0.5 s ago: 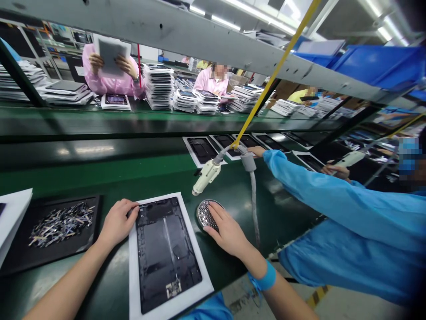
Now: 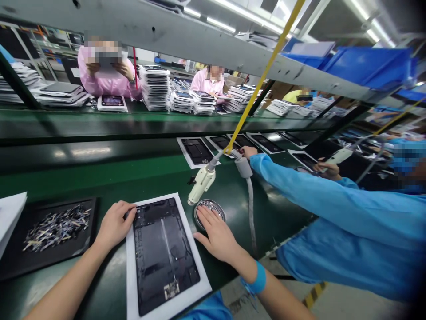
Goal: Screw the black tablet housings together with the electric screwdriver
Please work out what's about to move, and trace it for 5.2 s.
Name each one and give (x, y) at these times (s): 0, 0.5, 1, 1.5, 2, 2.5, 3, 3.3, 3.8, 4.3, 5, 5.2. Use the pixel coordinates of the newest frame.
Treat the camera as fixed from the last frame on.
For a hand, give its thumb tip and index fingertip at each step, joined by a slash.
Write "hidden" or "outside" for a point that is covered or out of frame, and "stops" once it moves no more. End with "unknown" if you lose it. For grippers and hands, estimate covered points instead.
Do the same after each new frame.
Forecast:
round metal screw tray: (209, 216) (209, 216) (210, 216) (210, 217) (210, 217) (209, 217) (211, 217) (209, 218) (198, 213) (197, 210) (214, 212) (219, 215)
right hand: (194, 234)/(195, 212) (198, 225)/(201, 209) (198, 228)/(200, 209) (208, 237)/(210, 217) (217, 239)/(216, 222) (201, 236)/(200, 214) (223, 233)/(219, 217) (211, 236)/(210, 204) (198, 230)/(199, 201) (198, 223)/(200, 197) (211, 223)/(217, 201) (211, 226)/(221, 203)

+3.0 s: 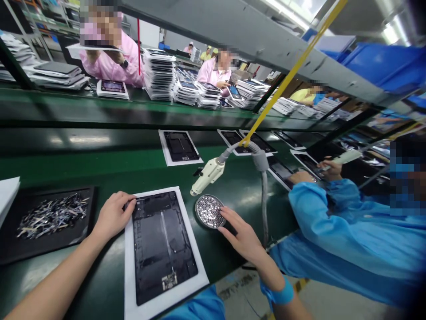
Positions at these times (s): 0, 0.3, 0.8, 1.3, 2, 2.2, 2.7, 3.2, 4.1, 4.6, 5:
round metal screw tray: (210, 212) (208, 212) (198, 207) (196, 203) (214, 206) (219, 210) (210, 213) (205, 209) (198, 202) stops
right hand: (221, 227)/(218, 212) (209, 230)/(210, 199) (196, 224)/(199, 195) (196, 217)/(200, 191) (209, 217)/(217, 195) (210, 221)/(221, 199) (204, 226)/(214, 202) (204, 225)/(204, 196) (201, 222)/(203, 204) (192, 215)/(199, 189) (212, 181)/(209, 187)

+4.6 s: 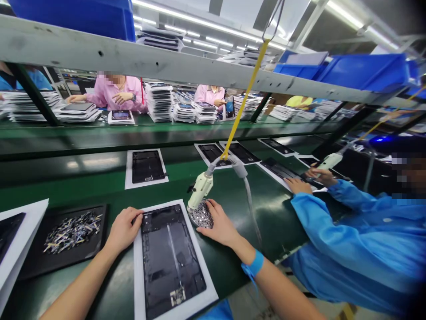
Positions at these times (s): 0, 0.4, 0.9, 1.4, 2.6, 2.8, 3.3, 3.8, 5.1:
white electric screwdriver: (201, 189) (201, 189) (217, 181) (220, 183) (216, 187) (214, 188) (215, 187) (210, 190) (213, 187)
black tablet housing on white sheet: (146, 166) (146, 166) (146, 166) (140, 165) outside outside (12, 232) stops
left hand: (141, 216)/(144, 215) (140, 217)/(145, 216) (138, 212)/(141, 211) (125, 180)/(117, 176) unknown
right hand: (198, 229)/(204, 201) (212, 193)/(211, 198) (200, 184)/(201, 180) (201, 188)/(200, 184) (200, 189)/(202, 191) (199, 190)/(201, 191) (199, 189)/(200, 188) (197, 192)/(198, 185) (211, 198)/(211, 202)

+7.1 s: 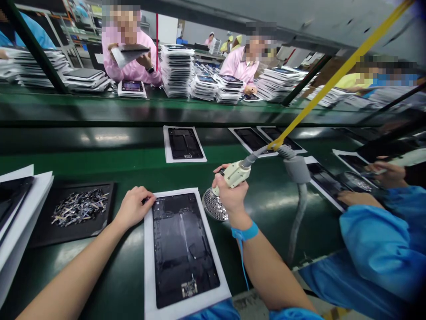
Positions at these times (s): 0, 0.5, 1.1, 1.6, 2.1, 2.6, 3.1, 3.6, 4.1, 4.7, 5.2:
white electric screwdriver: (233, 176) (231, 176) (236, 177) (165, 182) (161, 183) (221, 176) (236, 179) (235, 181) (240, 188) (206, 220) (202, 223)
black tablet housing on white sheet: (183, 247) (183, 247) (183, 247) (183, 247) (183, 247) (183, 247) (183, 247) (183, 247) (181, 247) (170, 211) (170, 211)
left hand: (154, 197)/(153, 202) (154, 197)/(153, 202) (154, 197)/(154, 202) (154, 197)/(155, 202) (152, 197)/(153, 202) (154, 196)/(153, 202) (154, 197)/(154, 197) (155, 196)/(154, 197) (168, 197)/(165, 198) (167, 173)/(165, 176) (166, 172)/(165, 173)
right hand: (216, 174)/(221, 170) (215, 174)/(220, 169) (216, 174)/(222, 169) (147, 186)/(150, 179) (143, 187)/(148, 178) (201, 175)/(208, 168) (219, 177)/(225, 172) (217, 178)/(224, 173) (218, 186)/(225, 178) (183, 225)/(187, 210) (180, 228)/(183, 214)

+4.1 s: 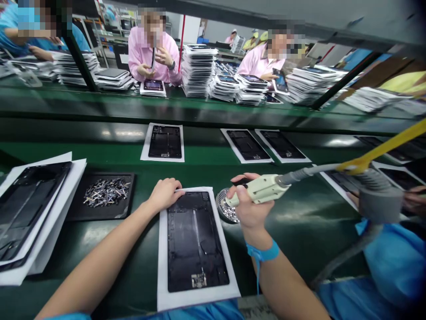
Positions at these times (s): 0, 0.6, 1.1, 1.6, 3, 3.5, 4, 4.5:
white electric screwdriver: (261, 189) (224, 215) (219, 218) (246, 204) (267, 196) (271, 191) stops
black tablet housing on white sheet: (196, 238) (187, 204) (187, 204) (194, 205) (180, 140) stops
black tablet housing on white sheet: (165, 141) (165, 141) (165, 141) (165, 141) (142, 136) (188, 213) (195, 248) (195, 248)
left hand: (183, 192)/(180, 192) (183, 169)/(180, 171) (182, 168)/(181, 169) (167, 204)/(160, 210) (137, 157)/(140, 159) (202, 260)/(201, 262) (163, 237)/(166, 237) (109, 206)/(113, 210)
right hand: (237, 184)/(246, 177) (200, 218)/(205, 204) (196, 220)/(200, 208) (220, 203)/(225, 195) (243, 192)/(248, 186) (246, 187)/(251, 181) (243, 188)/(250, 181) (243, 188)/(248, 182)

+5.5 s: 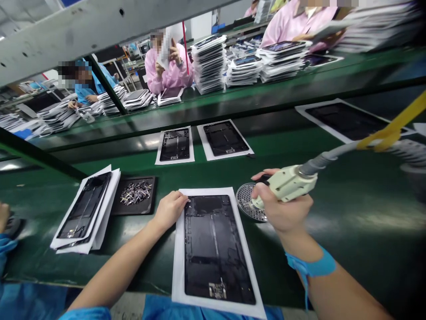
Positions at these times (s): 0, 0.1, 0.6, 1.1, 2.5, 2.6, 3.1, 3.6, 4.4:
white electric screwdriver: (289, 184) (290, 184) (281, 185) (278, 185) (237, 175) (267, 178) (273, 177) (278, 178) (227, 222)
black tablet housing on white sheet: (215, 246) (215, 246) (215, 246) (215, 246) (215, 246) (215, 246) (211, 220) (209, 208) (198, 205)
left hand: (186, 199)/(187, 202) (185, 200)/(186, 204) (181, 201)/(188, 196) (183, 200)/(189, 197) (184, 197)/(189, 195) (189, 195)/(192, 191) (203, 180)/(201, 183) (203, 173)/(201, 176) (187, 210)/(179, 215)
right hand: (256, 183)/(264, 176) (255, 183)/(263, 176) (251, 184)/(258, 176) (247, 183)/(256, 174) (210, 177)/(216, 169) (236, 177)/(244, 168) (246, 176)/(257, 170) (250, 176)/(258, 170) (205, 227)/(208, 212)

